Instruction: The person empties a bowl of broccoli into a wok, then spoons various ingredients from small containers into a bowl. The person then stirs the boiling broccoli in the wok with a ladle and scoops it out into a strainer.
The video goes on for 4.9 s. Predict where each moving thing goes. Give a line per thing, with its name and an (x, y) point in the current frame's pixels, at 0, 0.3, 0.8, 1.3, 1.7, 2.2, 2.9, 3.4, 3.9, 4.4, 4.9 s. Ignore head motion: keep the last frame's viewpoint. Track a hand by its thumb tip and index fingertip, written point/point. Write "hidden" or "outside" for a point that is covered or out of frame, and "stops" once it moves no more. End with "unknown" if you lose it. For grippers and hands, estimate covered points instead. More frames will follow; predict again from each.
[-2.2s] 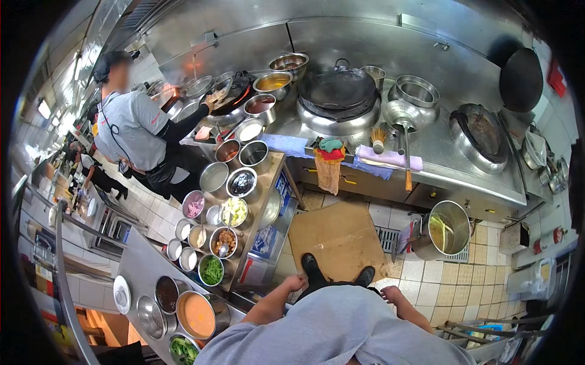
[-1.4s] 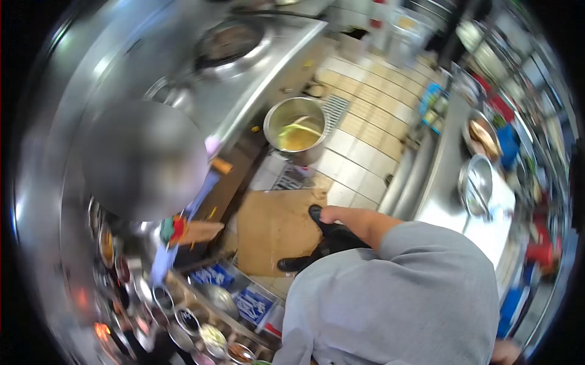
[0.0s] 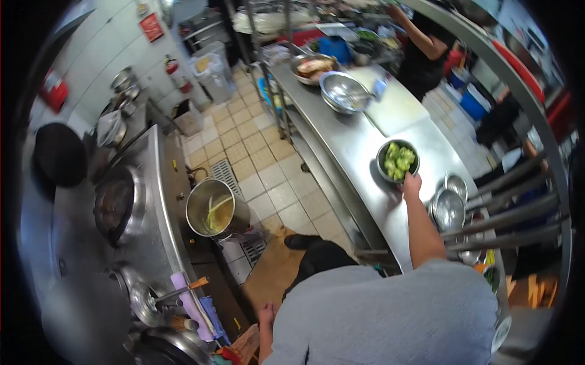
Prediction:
small steel bowl: (398, 161) (285, 219) outside outside outside outside outside outside outside (354, 328) (354, 328)
broccoli florets: (398, 161) (287, 217) (208, 351) outside outside outside outside outside stops
steel ladle with wooden handle: (171, 295) (171, 295) (173, 299) (136, 280) (119, 294) (110, 322) (154, 363) (139, 328) (118, 325) (98, 321) (107, 298)
left hand: (271, 302)/(271, 304) (268, 302)/(270, 299) (222, 364)/(220, 362) outside outside outside outside outside (362, 330)/(363, 330) (392, 235)/(390, 247) outside
right hand: (407, 173)/(407, 170) (307, 212)/(305, 208) (198, 298)/(184, 290) (143, 283)/(144, 282) (109, 299)/(109, 297) (105, 337)/(104, 336) outside (151, 341)/(145, 335) (119, 319)/(119, 325) (104, 333)/(107, 333) (125, 293)/(128, 297)

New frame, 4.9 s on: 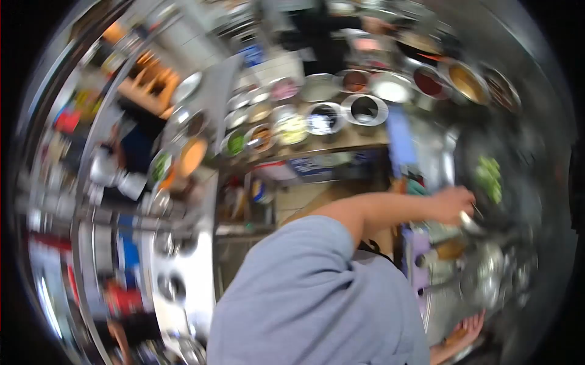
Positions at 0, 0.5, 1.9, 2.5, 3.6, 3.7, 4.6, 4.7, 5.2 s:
steel ladle with wooden handle: (517, 304) (490, 332) (536, 260) (503, 202) (518, 288) (521, 290) (517, 205) (512, 200) (480, 276)
left hand: (461, 219)/(469, 214) (477, 191)/(474, 183) (468, 184)/(465, 182) (468, 180)/(460, 178) (325, 198)/(321, 198) (326, 198)/(323, 198) (337, 187)/(333, 188) (328, 190)/(328, 191) (342, 201)/(337, 201)
right hand: (480, 318)/(481, 311) (466, 342)/(471, 337) (539, 276)/(535, 258) (490, 215)/(490, 214) (518, 298)/(516, 302) (519, 300)/(520, 301) (519, 230)/(515, 213) (514, 223)/(511, 210) (449, 289)/(464, 291)

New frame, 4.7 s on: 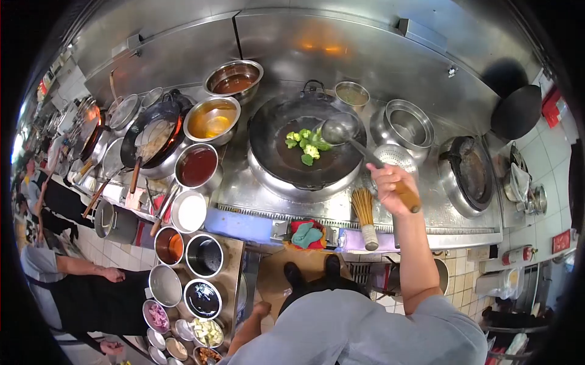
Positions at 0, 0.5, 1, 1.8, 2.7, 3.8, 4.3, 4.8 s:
steel ladle with wooden handle: (367, 155) (408, 194) (390, 241) stops
small metal seasoning spoon: hidden hidden hidden (191, 314) (190, 312) (194, 314) (188, 308) (226, 213)
left hand: (270, 306)/(271, 306) (288, 302)/(286, 305) (295, 327)/(291, 329) outside outside outside outside (254, 357)/(256, 359)
right hand: (390, 164)/(376, 162) (408, 226)/(414, 210) (403, 243)/(406, 235) (181, 331)/(182, 328) (177, 327)/(177, 323) (179, 330)/(180, 326) (173, 317)/(178, 318) (227, 223)/(229, 225)

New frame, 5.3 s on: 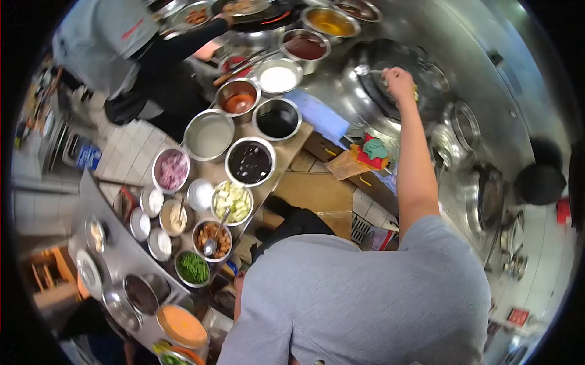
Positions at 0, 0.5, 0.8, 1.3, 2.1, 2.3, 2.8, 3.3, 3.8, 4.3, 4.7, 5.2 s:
steel ladle with wooden handle: (440, 169) (440, 169) (440, 169) (440, 169) (538, 147) (535, 148) (507, 163) (443, 192) (434, 196) stops
small metal seasoning spoon: (373, 71) (202, 191) (202, 191) (202, 191) hidden hidden hidden hidden hidden hidden hidden hidden
swivel faucet spout: hidden hidden hidden hidden (520, 128) (521, 142) (516, 141) stops
orange towel: (346, 165) (346, 165) (346, 165) (346, 165) (346, 165) (346, 165) (346, 165) (346, 165) (345, 169) (353, 178) (357, 175) (356, 173)
left hand: (246, 270)/(245, 272) (249, 279)/(251, 281) (255, 284)/(258, 285) (261, 262)/(261, 263) (313, 231)/(310, 234) (298, 248)/(295, 251) (318, 231)/(315, 234) (310, 204)/(305, 204) (349, 182)/(347, 177) (355, 203)/(354, 201) (361, 206)/(362, 206) (368, 204)/(377, 204)
right hand: (383, 73)/(385, 77) (221, 160)/(225, 171) (232, 180)/(237, 190) (387, 252)/(385, 254) (514, 129)/(515, 130) (516, 131)/(517, 132) (486, 175)/(486, 173) (426, 221)/(437, 218) (392, 258)/(392, 256) (357, 205)/(343, 211) (373, 198)/(372, 191) (368, 194)/(369, 189)

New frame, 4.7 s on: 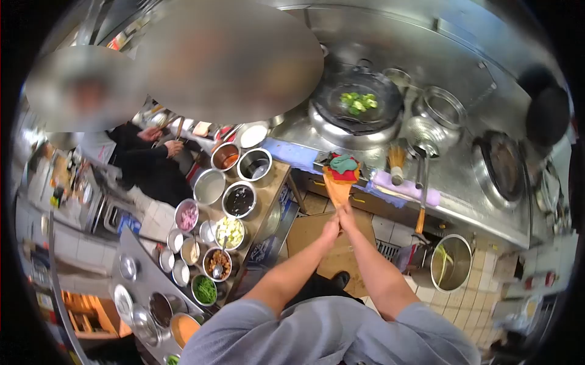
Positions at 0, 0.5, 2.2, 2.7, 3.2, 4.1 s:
left hand: (336, 215)/(340, 216) (339, 210)/(350, 208) (312, 248)/(314, 247) (337, 203)/(333, 196) (323, 212)/(328, 212) (329, 201)/(339, 200)
right hand: (344, 204)/(345, 199) (344, 203)/(348, 200) (365, 306)/(364, 308) (385, 304)/(383, 307) (337, 194)/(340, 188) (328, 197)/(336, 201)

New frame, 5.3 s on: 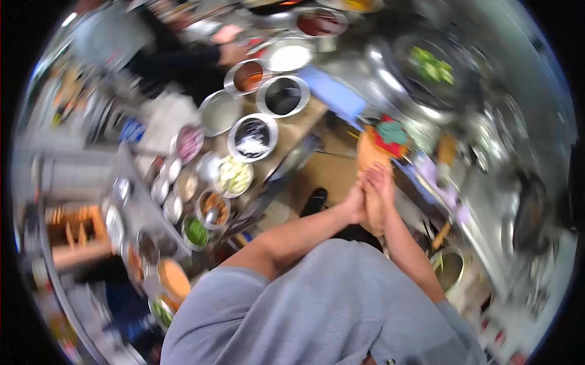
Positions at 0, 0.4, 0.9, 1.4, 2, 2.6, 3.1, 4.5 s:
orange towel: (373, 173) (357, 194) outside outside outside outside hidden hidden
left hand: (364, 176)/(381, 178) (350, 224)/(351, 224) (268, 352)/(239, 346) outside outside outside outside outside
right hand: (384, 171)/(374, 164) (341, 209)/(342, 210) (229, 345)/(216, 349) outside outside unknown

